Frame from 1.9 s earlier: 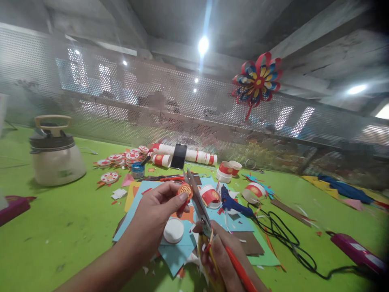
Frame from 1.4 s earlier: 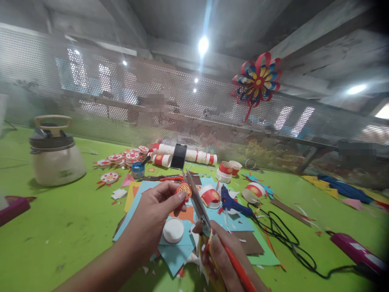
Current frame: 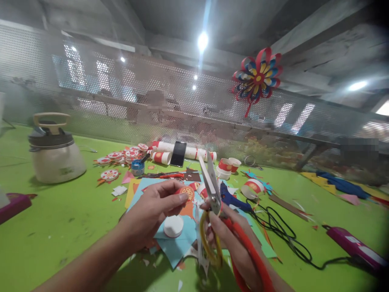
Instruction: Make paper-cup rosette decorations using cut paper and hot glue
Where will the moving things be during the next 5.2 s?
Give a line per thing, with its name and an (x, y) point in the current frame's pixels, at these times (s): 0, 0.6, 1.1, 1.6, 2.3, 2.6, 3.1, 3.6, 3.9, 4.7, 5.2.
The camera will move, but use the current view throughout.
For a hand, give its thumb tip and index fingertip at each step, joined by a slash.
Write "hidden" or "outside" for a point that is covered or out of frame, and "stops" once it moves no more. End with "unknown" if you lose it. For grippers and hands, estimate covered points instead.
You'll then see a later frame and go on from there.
scissors with red and yellow handles: (216, 211) (229, 203) (216, 211) (205, 221) (207, 223) stops
red and gold paper emblem: (187, 194) (205, 222) (187, 189) (184, 188) (185, 189) (185, 189) (185, 189) (184, 189) stops
left hand: (190, 194)/(186, 199) (208, 217)/(204, 215) (188, 187)/(186, 189) (188, 184)/(187, 188) (187, 186)/(189, 188) (189, 185)/(189, 189) (188, 185)/(190, 187) (189, 185)/(189, 188) (189, 185)/(190, 189) (186, 184)/(188, 188) (185, 184)/(186, 189)
right hand: (211, 212)/(202, 211) (212, 211)/(212, 206) (211, 212)/(201, 211) (212, 228)/(190, 225) (206, 235)/(192, 227) (206, 232)/(193, 227) (204, 233)/(191, 226) (207, 229)/(191, 227) (209, 230)/(192, 224) (206, 231)/(191, 229) (205, 232)/(192, 231)

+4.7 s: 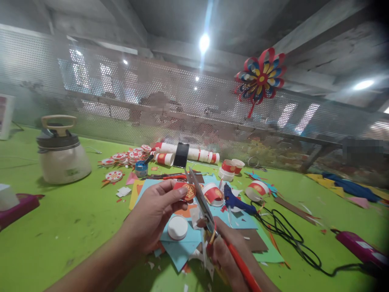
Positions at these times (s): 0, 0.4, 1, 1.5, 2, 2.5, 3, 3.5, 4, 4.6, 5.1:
left hand: (192, 187)/(194, 191) (191, 186)/(192, 191) (191, 186)/(189, 191) (189, 185)/(187, 190) (189, 185)/(186, 190) (190, 184)/(187, 187) (194, 189)/(191, 198) (194, 190)/(194, 199) (195, 191)/(189, 197) (196, 192)/(193, 198) (196, 192)/(193, 197)

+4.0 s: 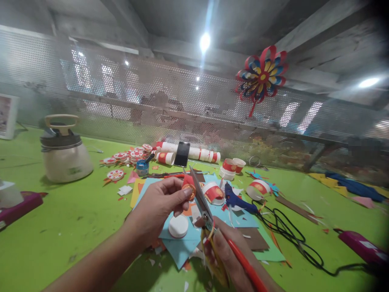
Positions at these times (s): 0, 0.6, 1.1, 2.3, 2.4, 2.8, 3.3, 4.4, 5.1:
right hand: (213, 226)/(196, 227) (214, 226)/(196, 226) (214, 228)/(195, 225) (213, 227)/(198, 231) (214, 227)/(198, 232) (214, 227)/(197, 232) (215, 226)/(199, 233) (214, 228)/(200, 237) (213, 229)/(200, 238)

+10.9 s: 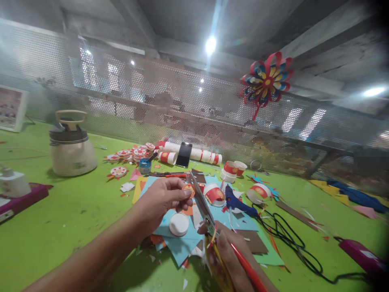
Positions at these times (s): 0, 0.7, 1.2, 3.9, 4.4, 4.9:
left hand: (197, 193)/(187, 196) (199, 194)/(190, 198) (197, 193)/(188, 197) (192, 188)/(183, 193) (190, 187)/(183, 193) (189, 185)/(182, 192)

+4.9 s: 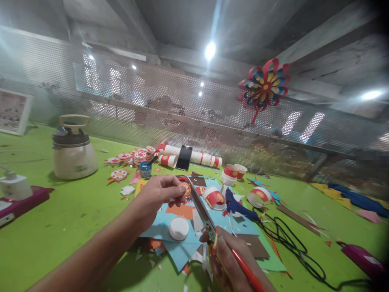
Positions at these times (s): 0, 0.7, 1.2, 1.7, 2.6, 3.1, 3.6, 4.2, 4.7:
scissors with red and yellow handles: (214, 229) (217, 221) (227, 222) (225, 229) (225, 253) stops
red and gold paper emblem: (185, 191) (186, 186) (185, 192) (166, 201) (167, 219) (166, 219) (170, 217) (175, 214) (190, 218)
white paper cup base: (179, 228) (179, 228) (179, 228) (179, 228) (179, 227) (188, 214) (205, 206) (189, 220) (193, 219)
left hand: (190, 188)/(182, 195) (185, 185)/(183, 190) (186, 191)/(183, 194) (170, 197)/(171, 193) (164, 219)/(171, 217) (167, 221)/(170, 217) unknown

